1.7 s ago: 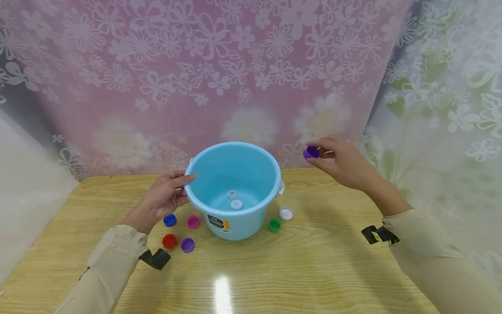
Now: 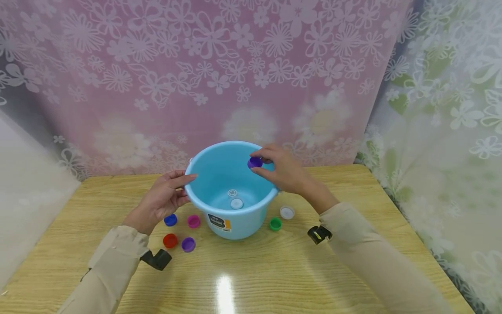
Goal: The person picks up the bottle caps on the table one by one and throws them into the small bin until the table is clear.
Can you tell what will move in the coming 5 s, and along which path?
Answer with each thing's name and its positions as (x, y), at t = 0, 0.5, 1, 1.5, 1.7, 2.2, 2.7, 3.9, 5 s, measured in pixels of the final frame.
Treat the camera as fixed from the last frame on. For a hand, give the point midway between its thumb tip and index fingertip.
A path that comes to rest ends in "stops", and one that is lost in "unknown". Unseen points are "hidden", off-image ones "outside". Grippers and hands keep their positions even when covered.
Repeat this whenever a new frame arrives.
purple bottle cap: (255, 163) (254, 166) (253, 166) (251, 175) (238, 203) stops
white bottle cap: (287, 213) (287, 213) (287, 213) (287, 213) (287, 213) (287, 213) (287, 213) (288, 212) (314, 162)
right hand: (257, 164) (257, 166) (257, 168) (256, 168) (257, 167) (268, 158) (295, 178) (288, 212) (314, 163)

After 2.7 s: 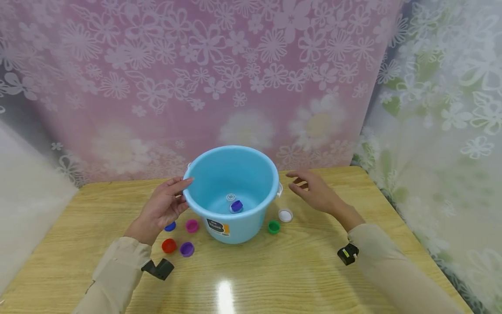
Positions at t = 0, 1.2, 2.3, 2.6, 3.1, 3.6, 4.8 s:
white bottle cap: (285, 215) (286, 214) (309, 164) (306, 152) (276, 147) (247, 161) hidden
right hand: (292, 180) (285, 214) (310, 165) (307, 154) (278, 149) (248, 163) (244, 171)

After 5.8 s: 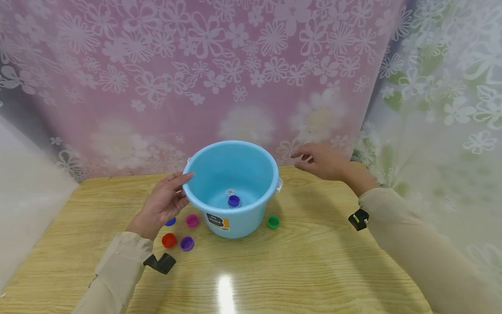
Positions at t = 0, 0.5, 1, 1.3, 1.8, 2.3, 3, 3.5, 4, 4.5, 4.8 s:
green bottle cap: (273, 222) (273, 222) (273, 222) (273, 221) (274, 219) (274, 220) (293, 200) (303, 174) (296, 149) (271, 145) (256, 151)
right hand: (298, 161) (288, 197) (274, 220) (272, 223) (274, 223) (275, 222) (295, 200) (304, 174) (297, 151) (272, 148) (259, 151)

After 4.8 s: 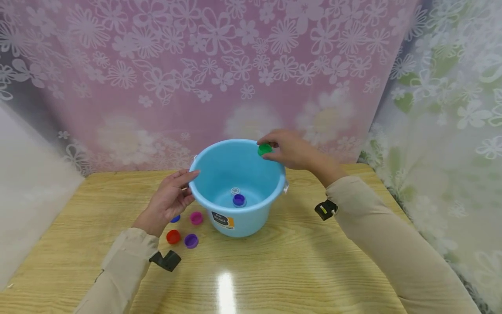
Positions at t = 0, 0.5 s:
green bottle cap: (264, 150) (249, 155)
right hand: (266, 151) (250, 156)

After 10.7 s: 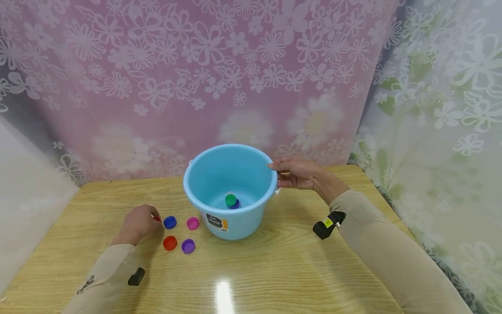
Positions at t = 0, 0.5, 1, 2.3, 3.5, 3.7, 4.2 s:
red bottle cap: (156, 218) (149, 212) (148, 178) (229, 173) (251, 203) stops
left hand: (165, 222) (160, 214) (161, 177) (240, 176) (232, 170) (211, 157) (163, 171)

